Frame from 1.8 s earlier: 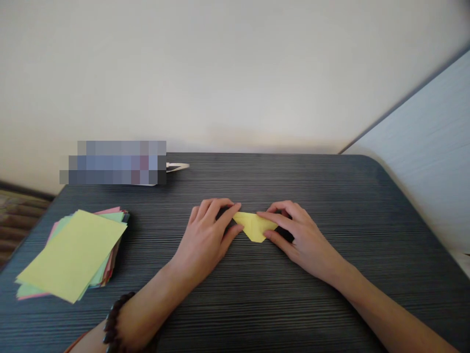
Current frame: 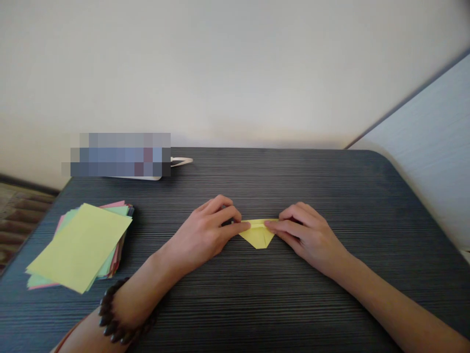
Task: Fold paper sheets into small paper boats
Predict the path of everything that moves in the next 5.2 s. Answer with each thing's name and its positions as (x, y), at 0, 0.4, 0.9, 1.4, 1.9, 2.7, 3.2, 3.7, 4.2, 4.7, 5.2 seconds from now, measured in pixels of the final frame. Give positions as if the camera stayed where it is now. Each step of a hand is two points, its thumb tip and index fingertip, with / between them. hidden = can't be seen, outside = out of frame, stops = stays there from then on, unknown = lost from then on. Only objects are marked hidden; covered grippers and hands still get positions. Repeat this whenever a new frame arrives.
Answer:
folded yellow paper: (258, 232) (260, 232) (259, 233) (258, 232) (258, 232) (260, 234) (259, 234) (259, 231) (261, 236) (262, 234) (259, 222)
left hand: (237, 229)/(251, 227) (235, 234)/(252, 227) (237, 242)/(249, 229) (236, 248)/(250, 229) (234, 247)/(245, 228) (242, 244)/(252, 228) (238, 245)/(246, 232) (247, 228)/(246, 222) (248, 230)/(250, 225) (254, 232)/(257, 230) (242, 235)/(254, 228)
right hand: (277, 230)/(266, 225) (292, 228)/(275, 223) (285, 234)/(267, 224) (285, 246)/(265, 226) (287, 244)/(269, 225) (267, 224)/(270, 225) (280, 223)/(277, 218) (274, 227)/(271, 217) (273, 232)/(273, 226) (276, 232)/(278, 232) (279, 235)/(270, 235)

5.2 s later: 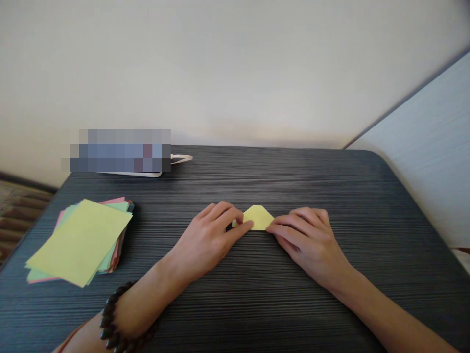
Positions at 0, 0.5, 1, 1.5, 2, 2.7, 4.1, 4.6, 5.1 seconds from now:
left hand: (240, 231)/(252, 225) (241, 227)/(238, 228) (238, 224)/(236, 225) (237, 227)/(236, 229) (236, 226)/(236, 228) (237, 227)/(235, 229) (232, 226)/(231, 224) (226, 227)/(249, 227) (226, 227)/(252, 229)
right hand: (277, 232)/(268, 232) (277, 230)/(276, 228) (278, 224)/(281, 226) (283, 232)/(281, 230) (282, 223)/(282, 226) (278, 225)/(279, 228) (276, 220)/(277, 224) stops

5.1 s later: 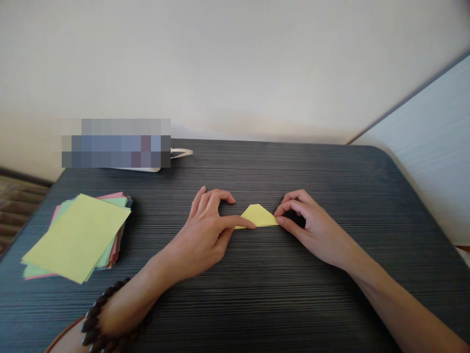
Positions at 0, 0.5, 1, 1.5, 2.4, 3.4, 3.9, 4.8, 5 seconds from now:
folded yellow paper: (258, 216) (257, 216) (257, 217) (258, 216) (257, 216) (255, 217) (252, 214) (254, 201) (256, 209)
left hand: (227, 223)/(254, 226) (226, 224)/(254, 225) (226, 225)/(253, 227) (227, 225)/(255, 227) (251, 224)/(252, 222) (231, 223)/(245, 223) (240, 222)/(245, 203) (262, 204)/(257, 199) (270, 216)/(270, 208)
right hand: (281, 217)/(278, 219) (266, 225)/(267, 215) (273, 222)/(270, 214) (288, 220)/(280, 214) (268, 221)/(267, 220) (268, 222)/(266, 219) (265, 219)/(264, 204) (281, 208)/(283, 198) (279, 212)/(281, 208)

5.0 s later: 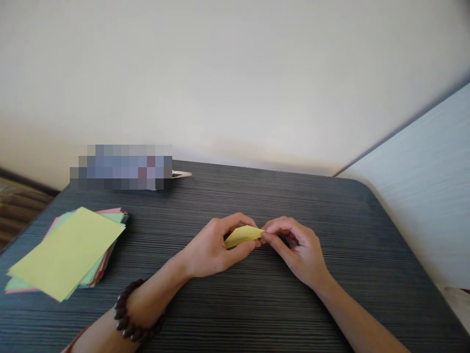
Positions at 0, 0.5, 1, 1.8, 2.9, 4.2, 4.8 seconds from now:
folded yellow paper: (244, 234) (247, 236) (247, 233) (251, 234) (242, 236) (239, 238) (235, 239)
left hand: (256, 243)/(257, 234) (254, 240)/(255, 239) (254, 236)/(258, 233) (250, 236)/(260, 235) (254, 238)/(261, 235) (256, 241)/(253, 237) (257, 245)/(256, 250)
right hand: (266, 239)/(267, 236) (269, 238)/(271, 233) (272, 234)/(269, 233) (268, 235)/(262, 231) (265, 238)/(263, 236) (262, 244)/(261, 243) (265, 247)/(259, 245)

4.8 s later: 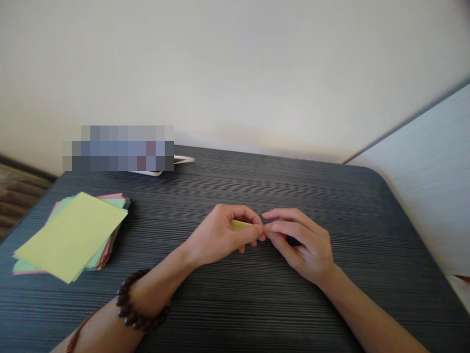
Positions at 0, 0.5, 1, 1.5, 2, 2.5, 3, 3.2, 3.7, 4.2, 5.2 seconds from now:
folded yellow paper: (241, 226) (240, 227) (247, 232) (242, 228) (247, 218) (260, 216) (273, 221) (276, 221) (280, 220) (280, 223) (276, 222)
left hand: (264, 232)/(263, 237) (266, 229)/(262, 237) (260, 232)/(264, 234) (262, 228)/(260, 234) (263, 225)/(259, 219) (259, 224)/(258, 216) (263, 225)/(248, 217) (257, 219)/(250, 217) (260, 224)/(259, 219) (259, 218)/(260, 214) (251, 214)/(253, 214)
right hand: (272, 233)/(266, 232) (275, 234)/(266, 232) (273, 229)/(270, 236) (269, 230)/(268, 236) (276, 220)/(276, 227) (276, 226)/(273, 219) (277, 232)/(280, 227) (278, 233)/(281, 230) (277, 231)/(274, 224) (277, 231)/(272, 227) (283, 228)/(270, 219)

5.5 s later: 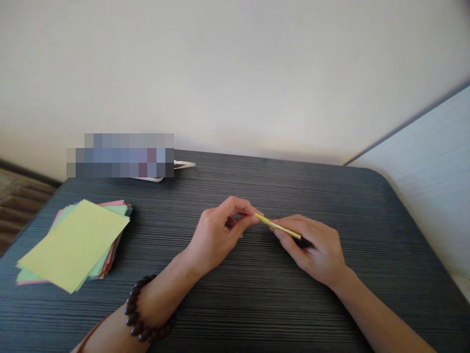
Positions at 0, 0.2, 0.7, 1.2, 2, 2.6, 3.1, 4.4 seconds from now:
left hand: (256, 220)/(252, 216) (260, 220)/(253, 209) (259, 223)/(252, 219) (257, 222)/(254, 220) (256, 222)/(256, 223) (257, 223)/(252, 221) (257, 223)/(257, 225) (257, 224)/(255, 219)
right hand: (281, 234)/(272, 228) (279, 237)/(272, 227) (284, 233)/(276, 226) (285, 234)/(277, 229) (286, 235)/(276, 227) (286, 235)/(275, 228) (286, 236)/(275, 228) (282, 234)/(281, 222)

